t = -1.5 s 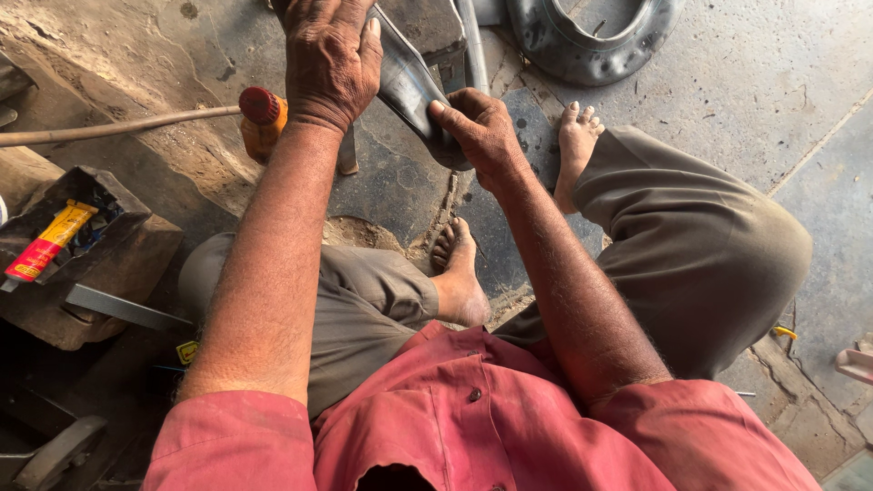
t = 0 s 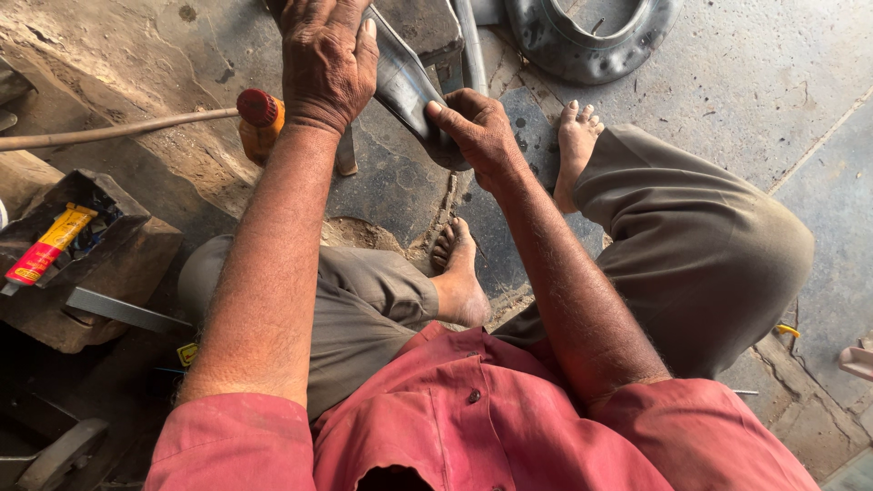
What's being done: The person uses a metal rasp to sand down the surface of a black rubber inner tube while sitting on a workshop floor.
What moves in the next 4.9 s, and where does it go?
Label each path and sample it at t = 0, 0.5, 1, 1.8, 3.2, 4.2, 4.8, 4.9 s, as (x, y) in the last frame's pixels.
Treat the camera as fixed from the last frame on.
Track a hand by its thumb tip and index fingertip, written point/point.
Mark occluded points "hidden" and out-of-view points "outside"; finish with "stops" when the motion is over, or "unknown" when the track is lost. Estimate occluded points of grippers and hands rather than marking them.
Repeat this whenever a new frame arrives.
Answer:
small black rubber inner tube: (592, 34) (592, 34) (592, 34) (592, 34) (592, 34) (597, 43) (580, 54) (568, 60)
right hand: (432, 106)/(433, 109) (434, 106)/(433, 108) (433, 107)/(431, 109) (432, 108)/(431, 109) (503, 154)/(502, 148) (556, 65)/(573, 36) (556, 83)/(556, 76) (563, 80)/(566, 79)

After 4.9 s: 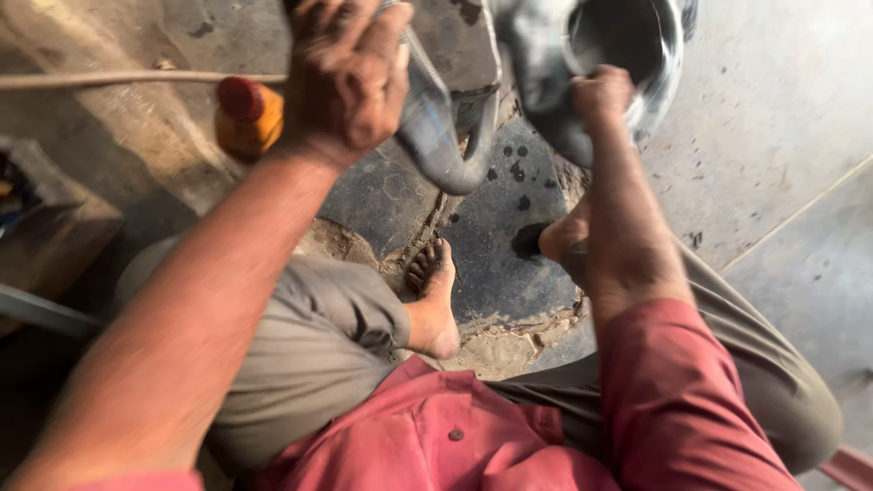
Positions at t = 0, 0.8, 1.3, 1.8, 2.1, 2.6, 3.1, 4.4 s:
small black rubber inner tube: (593, 65) (663, 166) (720, 240) (698, 336) (697, 357) outside outside outside
flat metal rasp: (48, 314) (48, 314) (93, 251) (59, 312) outside outside (800, 377) (725, 378)
left hand: (396, 40)/outside (111, 310)/(93, 286) (118, 235)/(81, 246) (78, 306)/(67, 311) outside outside (820, 443)/(820, 376) (659, 362)/(667, 339)
right hand: (580, 81)/(584, 79) (602, 120)/(605, 132) (868, 261)/(865, 231) (805, 277)/(792, 253) (800, 310)/(796, 246) outside/(751, 430) (758, 424)/(734, 378) (729, 415)/(705, 381)

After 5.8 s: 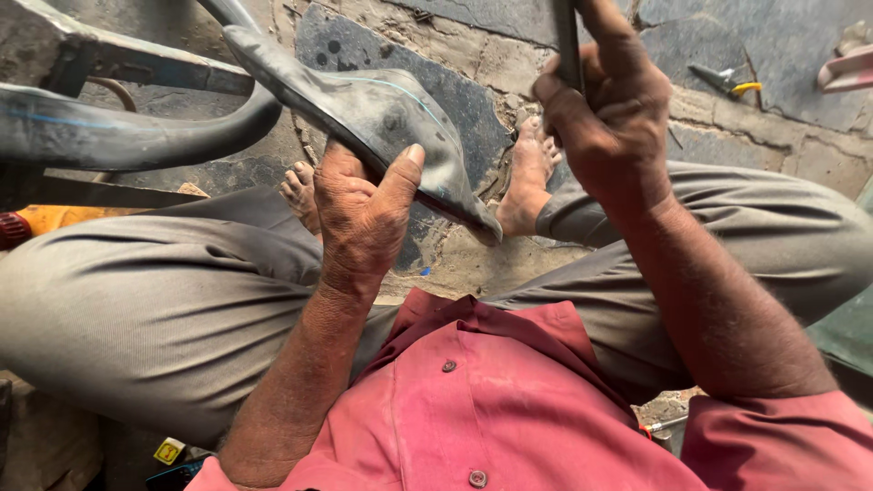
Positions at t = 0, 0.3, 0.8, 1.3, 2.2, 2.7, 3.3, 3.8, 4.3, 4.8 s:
small black rubber inner tube: (375, 125) (377, 133) (364, 146) (367, 145) (374, 145) (378, 147) (383, 146) (404, 140) (230, 128) (218, 188)
flat metal rasp: (567, 41) (514, 47) (418, 149) (414, 148) (409, 154) (415, 143) (455, 186) (487, 144) (546, 145) (495, 117)
left hand: (418, 154)/(405, 128) (408, 169)/(404, 143) (400, 187)/(390, 170) (413, 192)/(412, 179) (409, 193)/(404, 176) (416, 193)/(414, 177) (416, 196)/(413, 179) (414, 173)/(418, 160) (158, 110)/(130, 78) (275, 239)/(265, 236)
right hand: (546, 83)/outside (541, 138)/(559, 45) (481, 248)/(469, 192) (478, 242)/(469, 190) (472, 245)/(464, 194) (476, 234)/(466, 185) (513, 274)/(499, 219) (513, 211)/(506, 163) (556, 210)/(555, 159) (537, 245)/(530, 179)

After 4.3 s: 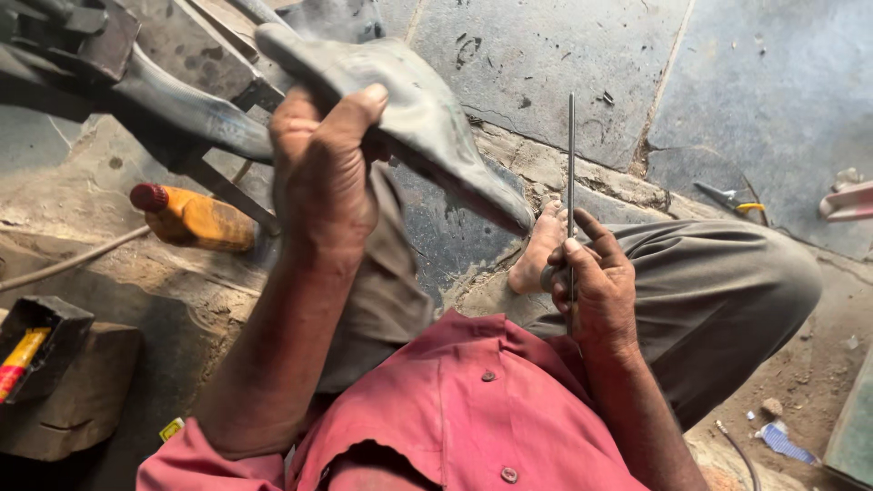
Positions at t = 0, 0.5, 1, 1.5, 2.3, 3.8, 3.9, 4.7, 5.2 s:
small black rubber inner tube: (398, 116) (354, 170) (325, 167) (322, 176) (331, 173) (335, 166) (330, 177) (337, 169) (330, 172)
flat metal rasp: (570, 198) (535, 165) (406, 192) (429, 220) (391, 197) (429, 249) (387, 221) (434, 259) (420, 254)
left hand: (374, 98)/(364, 84) (377, 210)/(369, 209) (382, 220)/(379, 213) (368, 221)/(358, 226) (368, 230)/(356, 229) (373, 240)/(363, 240) (369, 242)/(365, 230) (373, 238)/(362, 214) (365, 237)/(356, 211)
right hand: (573, 244)/(576, 212) (555, 257)/(555, 213) (463, 293)/(451, 232) (489, 312)/(471, 251) (462, 285)/(447, 232) (484, 320)/(464, 262) (462, 302)/(446, 248) (492, 332)/(472, 274) (482, 326)/(462, 271)

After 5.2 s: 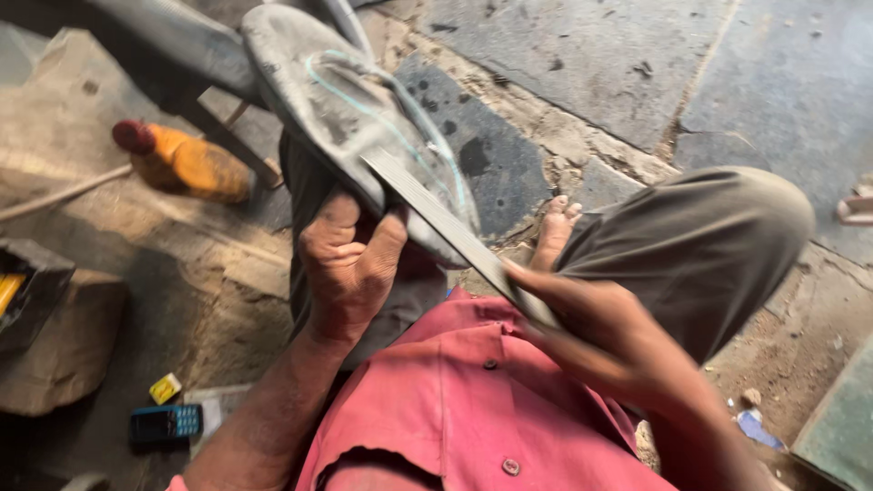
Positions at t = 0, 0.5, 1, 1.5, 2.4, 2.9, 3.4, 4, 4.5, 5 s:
small black rubber inner tube: (363, 130) (359, 126) (372, 123) (360, 157) (344, 137) (353, 137) (362, 134) (364, 136) (353, 140) (350, 140)
flat metal rasp: (457, 235) (426, 211) (411, 164) (517, 174) (388, 162) (427, 184) (456, 211) (428, 202) (397, 178) (384, 165)
left hand: (397, 210)/(388, 179) (391, 209)/(385, 191) (401, 210)/(391, 221) (313, 184)/(310, 161) (375, 206)/(368, 204) (382, 208)/(369, 228) (389, 205)/(377, 218) (392, 207)/(370, 234) (382, 217)/(372, 189) (382, 216)/(362, 177)
right hand: (520, 321)/(502, 259) (501, 304)/(484, 242) (484, 272)/(473, 213) (567, 280)/(557, 220) (468, 273)/(454, 218) (486, 275)/(471, 219) (510, 294)/(494, 237) (497, 296)/(482, 234) (484, 284)/(470, 227) (473, 269)/(458, 212)

